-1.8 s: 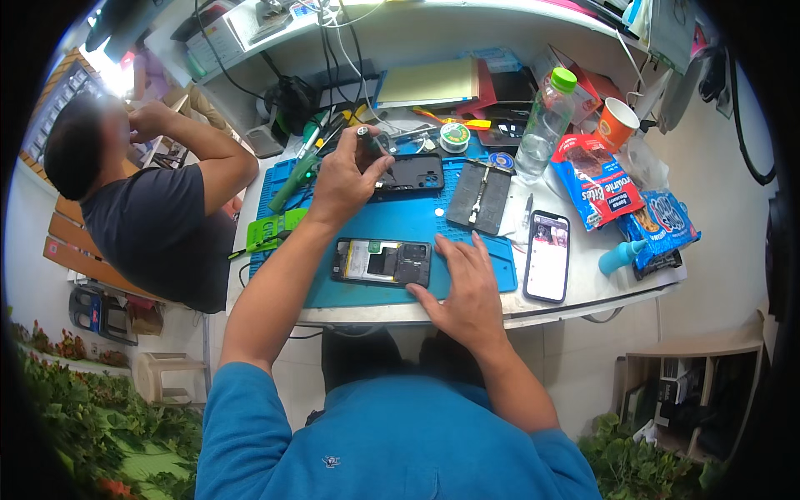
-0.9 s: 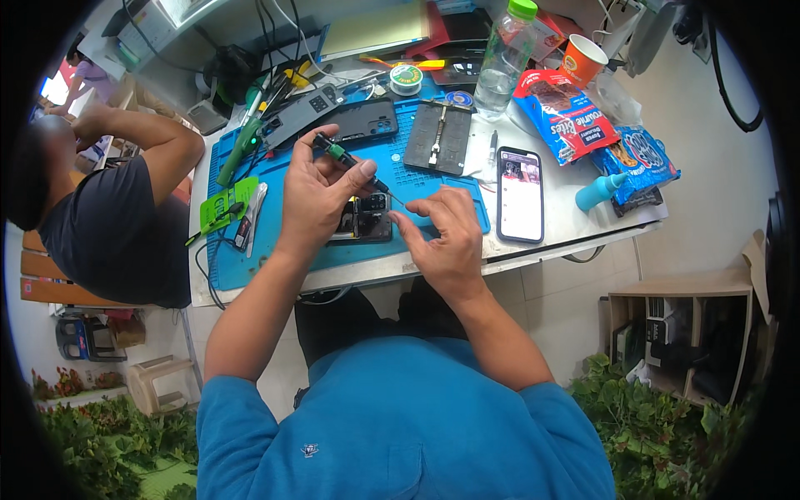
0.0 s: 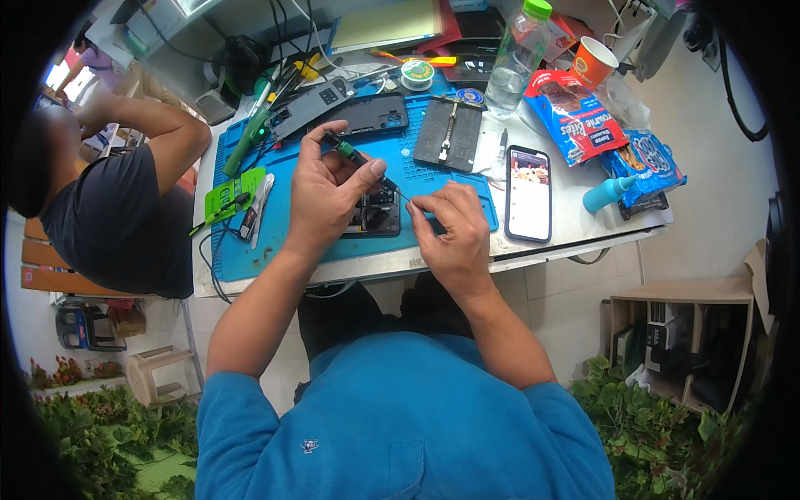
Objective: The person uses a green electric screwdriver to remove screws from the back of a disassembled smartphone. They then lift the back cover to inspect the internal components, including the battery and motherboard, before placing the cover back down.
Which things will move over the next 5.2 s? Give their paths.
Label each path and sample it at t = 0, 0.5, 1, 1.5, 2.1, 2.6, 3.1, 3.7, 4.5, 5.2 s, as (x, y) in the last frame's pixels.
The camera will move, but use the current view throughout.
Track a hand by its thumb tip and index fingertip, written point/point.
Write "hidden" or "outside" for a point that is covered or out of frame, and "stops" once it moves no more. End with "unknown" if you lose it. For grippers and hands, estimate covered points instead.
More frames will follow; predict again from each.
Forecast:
green and black screwdriver: (361, 161) (329, 148) (341, 148) (340, 146) (334, 149) (333, 149) (333, 149) (337, 156) (343, 161) (344, 146)
left hand: (380, 164)/(346, 128) (352, 154)/(304, 106) (366, 160)/(335, 106) (365, 155)/(325, 103) (359, 143)/(317, 116) (357, 143)/(315, 120) (360, 143)/(317, 118) (367, 167)/(328, 124) (354, 168)/(378, 139) (369, 155)/(336, 88)

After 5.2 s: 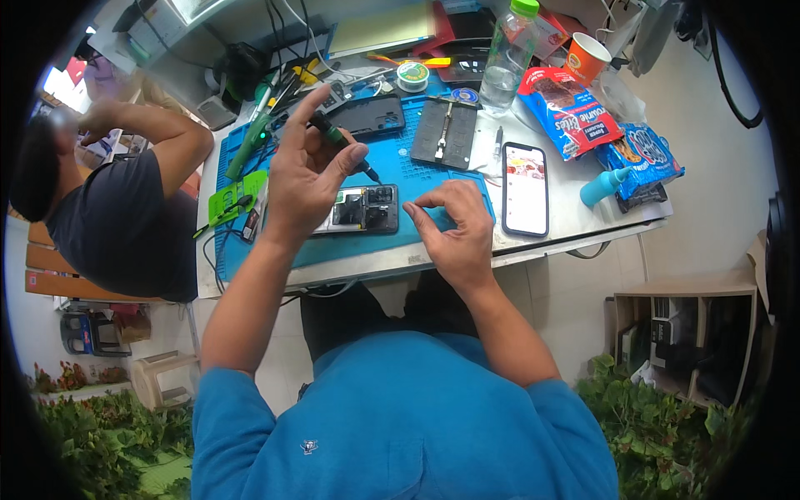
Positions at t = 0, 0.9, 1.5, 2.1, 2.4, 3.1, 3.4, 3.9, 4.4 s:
green and black screwdriver: (344, 146) (370, 164) (379, 181) (397, 202) (367, 186) (344, 194) (342, 198) hidden hidden
left hand: (368, 154)/(335, 90) (402, 174)/(356, 109) (408, 198)/(376, 129) (410, 217)/(417, 164) (387, 208)/(377, 143) (365, 215)/(349, 159) (363, 216)/(357, 175) (352, 206)/(370, 173) (359, 210)/(385, 183)
right hand: (412, 208)/(421, 206) (416, 212)/(427, 209) (417, 216)/(428, 215) (413, 217)/(424, 215) (393, 230)/(409, 186) (394, 232)/(405, 174) (394, 233)/(404, 174) (399, 237)/(405, 175) (397, 238)/(398, 186)

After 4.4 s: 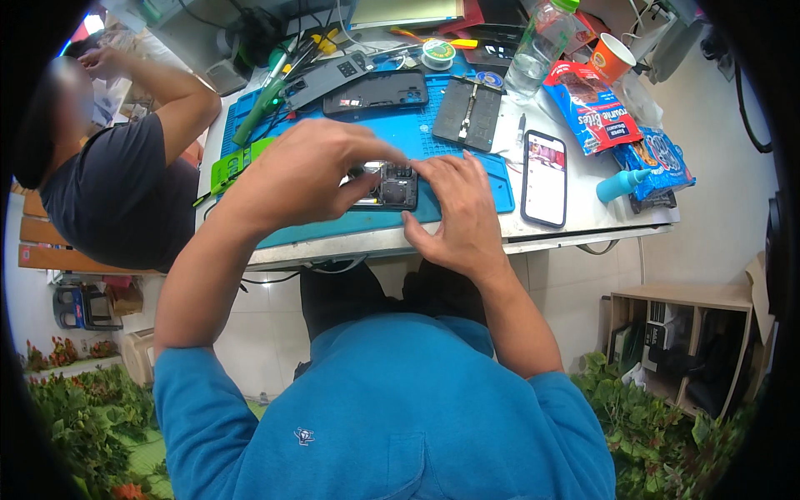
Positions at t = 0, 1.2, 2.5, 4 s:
green and black screwdriver: hidden (293, 147) (240, 168) (393, 111)
left hand: (376, 183)/(406, 157) (313, 149)/(316, 95) (259, 160)/(240, 132) (410, 125)/(392, 81)
right hand: (410, 215)/(416, 162) (372, 260)/(381, 185) (358, 310)/(340, 297) (419, 190)/(437, 165)

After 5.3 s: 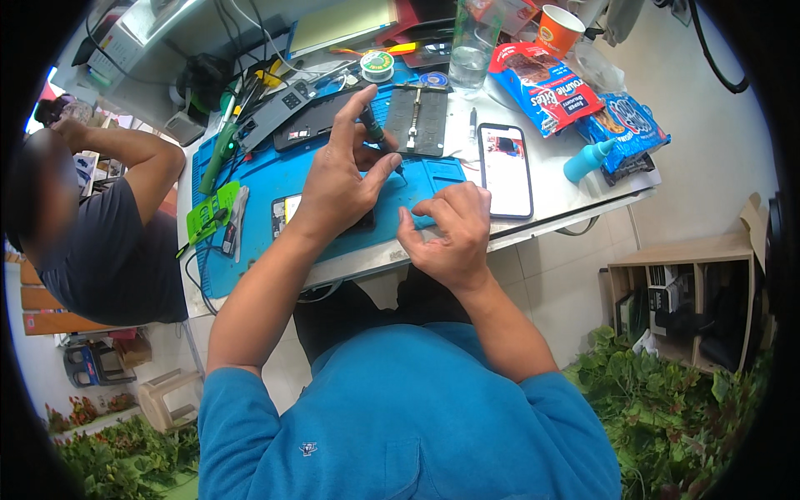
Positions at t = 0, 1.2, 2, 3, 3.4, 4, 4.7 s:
green and black screwdriver: (378, 137) (333, 166) (330, 168) hidden hidden (340, 195) (372, 150)
left hand: (398, 161)/(368, 91) (363, 176)/(335, 129) (362, 178)/(327, 129) (356, 224)/(379, 208) (357, 210)/(371, 190) (362, 212)/(374, 159) (393, 167)/(358, 102)
right hand: (408, 214)/(419, 215) (395, 245)/(384, 228) (396, 245)/(385, 228) (392, 250)/(383, 233) (387, 248)/(378, 230) stops

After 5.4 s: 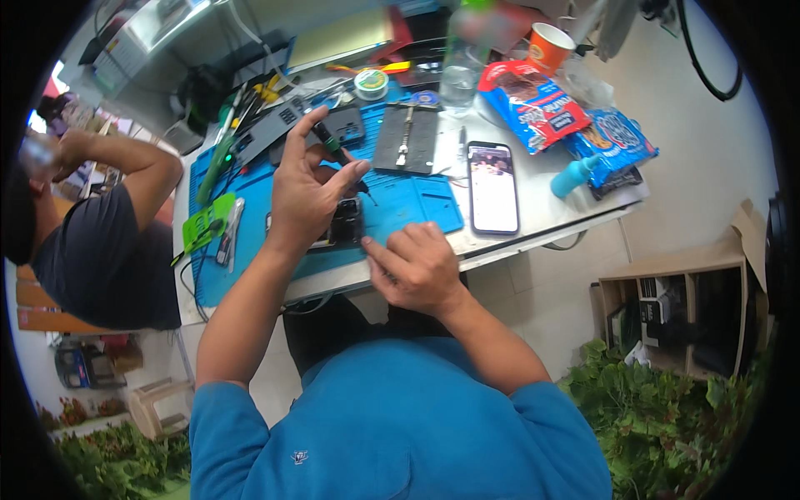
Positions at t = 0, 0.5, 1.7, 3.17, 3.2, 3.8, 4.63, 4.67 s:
green and black screwdriver: (341, 156) (326, 175) (325, 177) hidden hidden (343, 176) (314, 161) (314, 161)
left hand: (365, 166)/(327, 112) (345, 176)/(315, 140) (345, 180)/(313, 140) (349, 215)/(375, 195) (355, 221)/(380, 200) (363, 207)/(356, 145) (330, 161)/(300, 129) (330, 161)/(300, 130)

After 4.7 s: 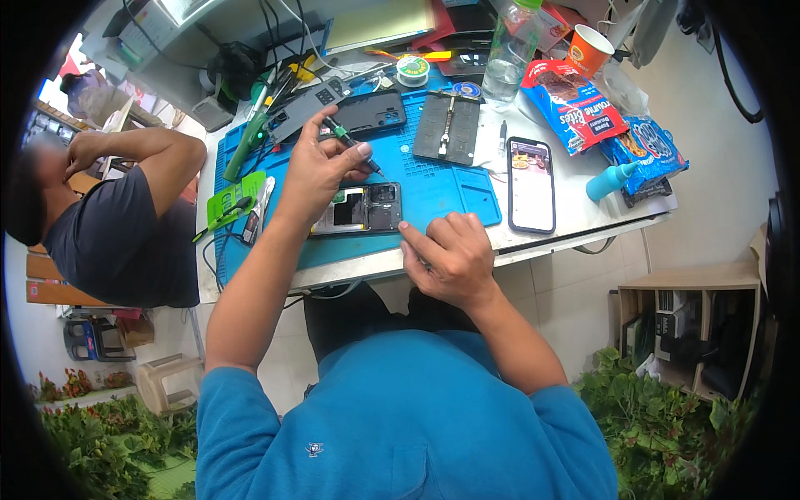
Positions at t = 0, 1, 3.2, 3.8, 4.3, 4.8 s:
green and black screwdriver: (351, 145) (357, 147) (364, 144) (362, 143) (365, 144) (378, 156)
left hand: (370, 146)/(338, 112) (372, 146)/(339, 113) (389, 140)/(352, 110) (387, 140)/(349, 109) (393, 155)/(356, 109) (379, 163)/(397, 145)

